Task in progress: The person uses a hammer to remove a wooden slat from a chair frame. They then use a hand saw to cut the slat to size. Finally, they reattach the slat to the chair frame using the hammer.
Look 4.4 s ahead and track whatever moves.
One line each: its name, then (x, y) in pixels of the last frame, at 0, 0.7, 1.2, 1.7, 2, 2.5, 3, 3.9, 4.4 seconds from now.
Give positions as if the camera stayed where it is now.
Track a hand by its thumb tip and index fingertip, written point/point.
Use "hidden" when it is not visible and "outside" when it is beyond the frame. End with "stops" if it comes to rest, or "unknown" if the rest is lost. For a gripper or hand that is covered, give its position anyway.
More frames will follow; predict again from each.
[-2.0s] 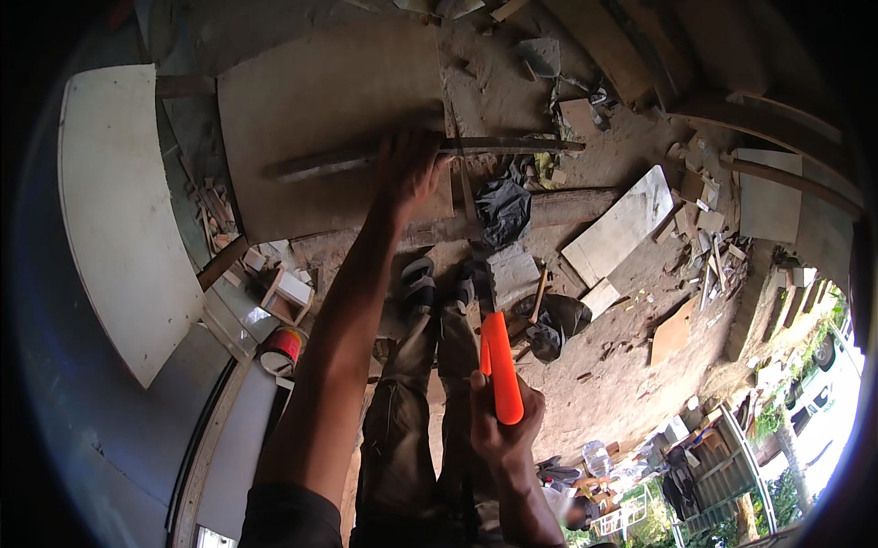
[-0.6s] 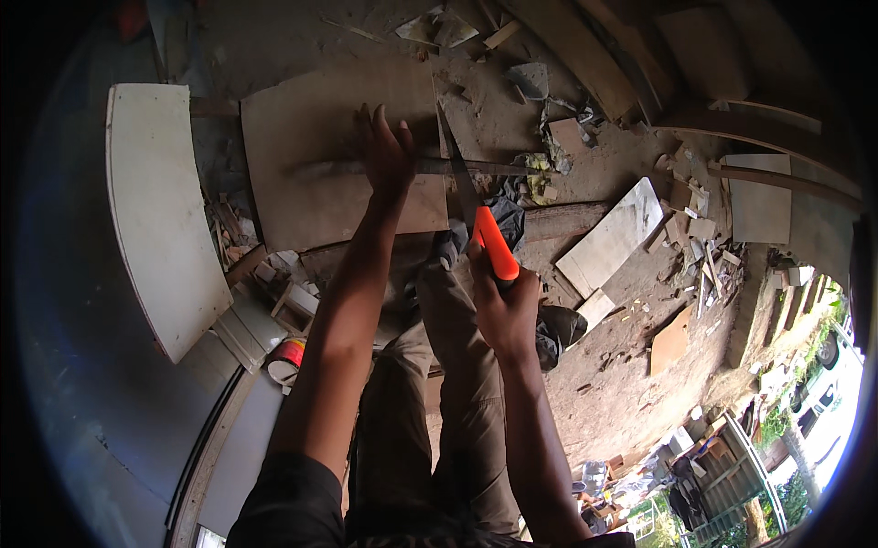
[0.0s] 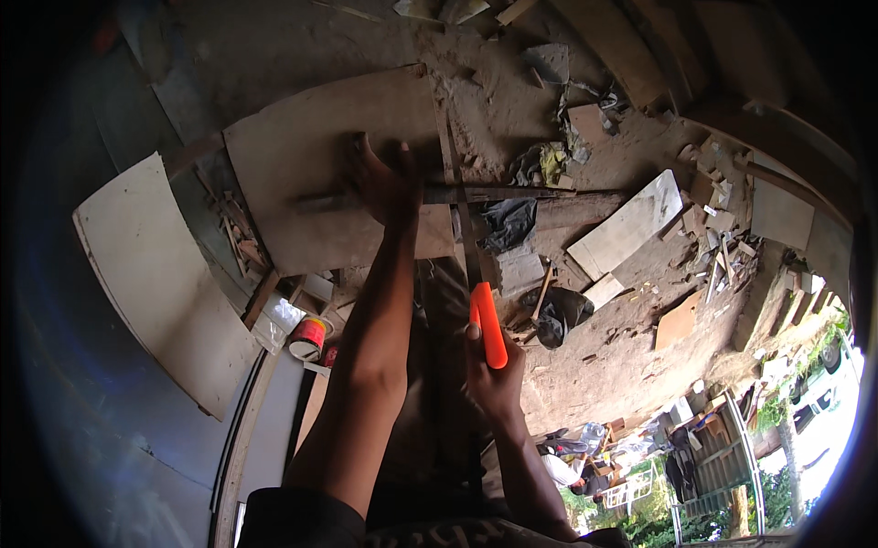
hand saw with orange handle: (479, 279) (469, 286) (470, 300) (469, 320) (472, 327) (481, 315) (478, 320) (481, 326) (473, 332)
right hand: (467, 329)/(474, 347) (457, 344)/(460, 346) (460, 352)/(462, 361) (450, 383)/(456, 379) (458, 383)/(463, 397) (471, 377)/(475, 388) (469, 377)/(473, 391) (473, 385)/(479, 402) (469, 393)/(472, 413)

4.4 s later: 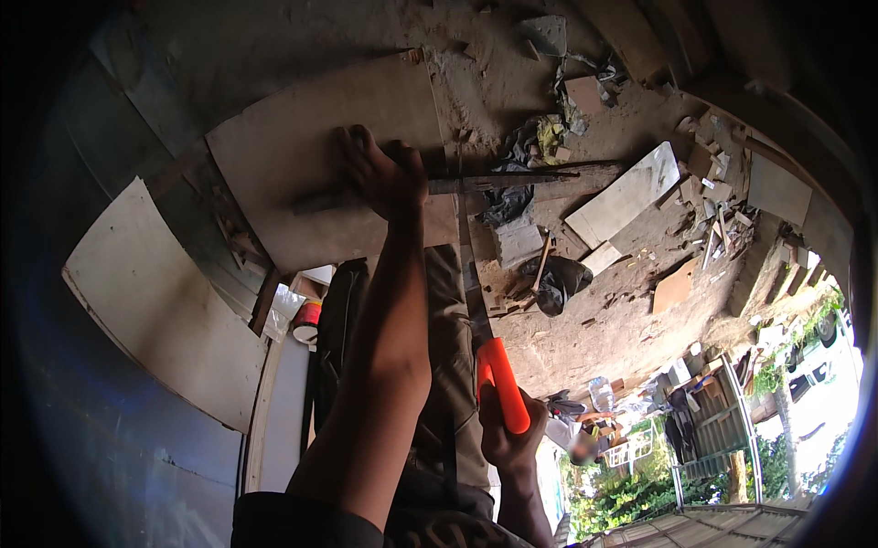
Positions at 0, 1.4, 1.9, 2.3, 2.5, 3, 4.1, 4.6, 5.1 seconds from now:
hand saw with orange handle: (484, 329) (479, 306) (479, 306) (481, 299) (482, 300) (487, 312) (486, 341) (495, 339) (508, 280)
right hand: (485, 389)/(488, 405) (470, 352)/(472, 363) (470, 359)/(472, 361) (477, 349)/(482, 364) (479, 351)/(484, 368) (482, 373)/(488, 391) (478, 415)/(483, 422) (484, 406)/(494, 425) (502, 353)/(500, 362)

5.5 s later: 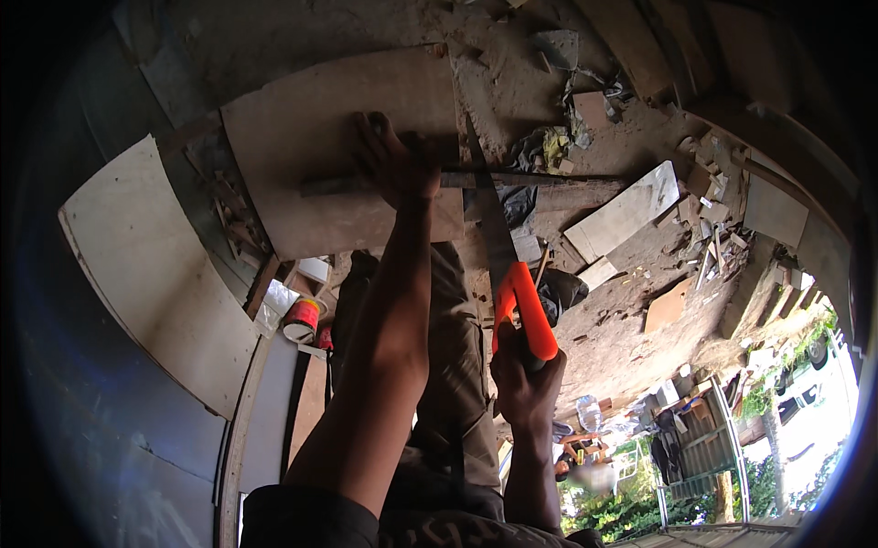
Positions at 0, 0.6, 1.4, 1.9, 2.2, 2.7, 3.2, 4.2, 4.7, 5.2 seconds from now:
hand saw with orange handle: (509, 263) (503, 292) (499, 312) (493, 324) (496, 298) (493, 302) (494, 257) (487, 266) (487, 187) (498, 190)
dark wooden slat: (447, 179) (446, 183) (447, 184) (447, 181) (448, 182) (444, 183) (448, 186) (440, 187) (445, 185) (452, 203)
left hand: (417, 134)/(379, 114) (416, 139)/(375, 118) (420, 141)/(380, 120) (419, 140)/(375, 118) (421, 138)/(377, 117) (421, 135)/(377, 117) (422, 138)/(384, 115) (405, 142)/(370, 124) (424, 139)/(378, 119) (462, 207)/(400, 137)
right hand: (501, 333)/(495, 334) (496, 350)/(497, 379) (490, 385)/(493, 402) (479, 403)/(482, 403) (485, 378)/(488, 380) (485, 369)/(484, 386) (490, 321)/(486, 331) (478, 328)/(481, 346) (475, 248)/(475, 255) (481, 236)/(484, 239)

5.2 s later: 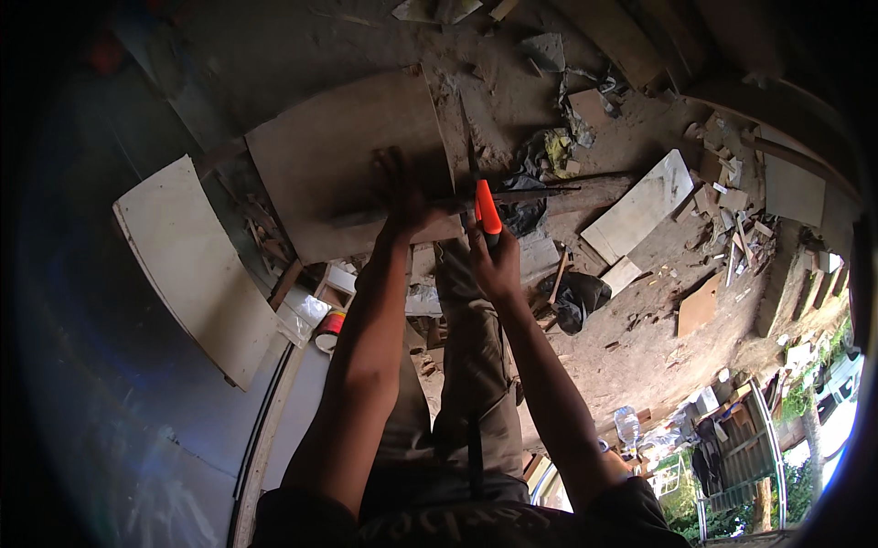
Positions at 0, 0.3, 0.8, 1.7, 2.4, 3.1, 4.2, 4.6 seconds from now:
hand saw with orange handle: (481, 184) (474, 197) (488, 197) (489, 325) (491, 225) (484, 214) (490, 291) (473, 206)
right hand: (469, 226)/(475, 230) (463, 238)/(468, 239) (478, 242)/(480, 249) (482, 361)/(482, 367) (482, 273)/(482, 287) (476, 257)/(479, 274) (486, 324)/(483, 330) (456, 243)/(463, 251)

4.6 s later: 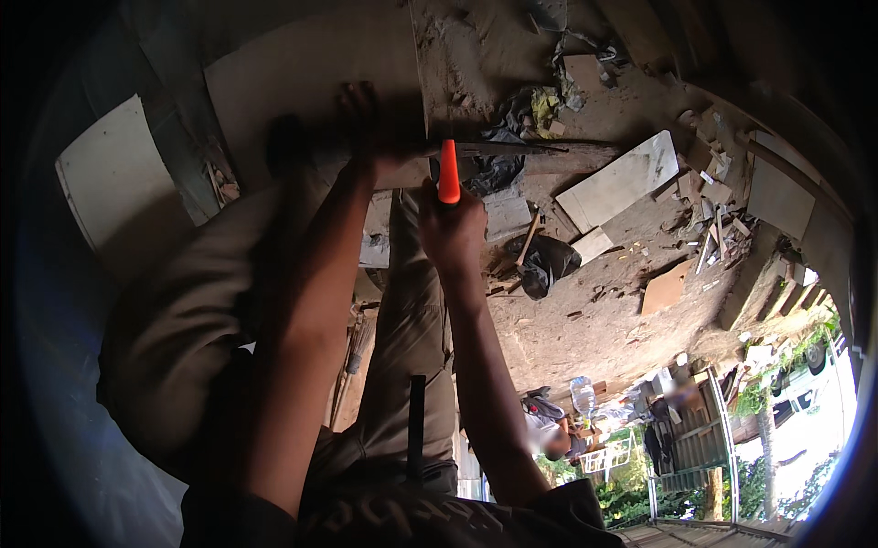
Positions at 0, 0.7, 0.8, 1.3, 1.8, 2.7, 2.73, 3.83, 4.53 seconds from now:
hand saw with orange handle: (449, 148) (451, 228) (456, 143) (432, 196) (458, 269) (450, 256) (448, 280) (457, 304) (454, 175)
left hand: (427, 149)/(383, 83) (413, 152)/(352, 90) (425, 152)/(375, 87) (399, 149)/(351, 86) (416, 151)/(357, 85) (434, 156)/(374, 90) (436, 156)/(375, 88) stops
right hand: (425, 187)/(432, 198) (425, 301)/(442, 288) (438, 198)/(446, 196) (405, 262)/(416, 258) (438, 330)/(440, 325) (423, 321)/(427, 326) (425, 335)/(430, 341) (442, 337)/(443, 346) (440, 232)/(446, 252)

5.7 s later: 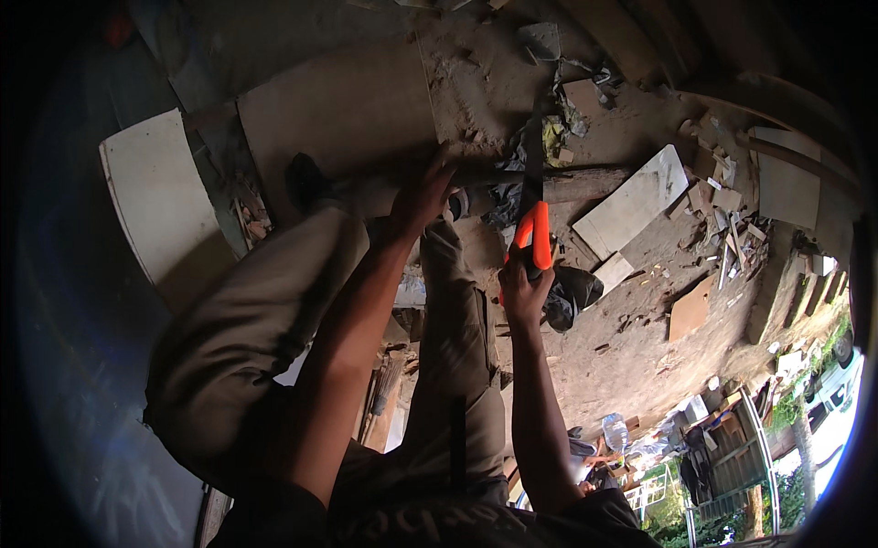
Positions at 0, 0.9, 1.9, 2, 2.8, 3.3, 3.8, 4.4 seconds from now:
hand saw with orange handle: (535, 203) (487, 211) (471, 146) (471, 202) (494, 236) (471, 176) (478, 258) (482, 287)
dark wooden slat: (446, 175) (437, 162) (447, 154) (443, 158) (444, 160) (445, 163) (448, 164) (455, 160)
left hand: (456, 192)/(455, 162) (425, 116)/(401, 94) (430, 106)/(391, 89) (429, 108)/(389, 90) (428, 109)/(388, 91) (429, 111)/(390, 87) (428, 128)/(394, 105) (418, 123)/(389, 103)
right hand: (514, 248)/(512, 265) (473, 282)/(476, 270) (460, 210)/(470, 227) (458, 262)/(467, 267) (484, 295)/(494, 313) (461, 224)/(473, 224) (469, 298)/(477, 312) (469, 338)/(476, 330)

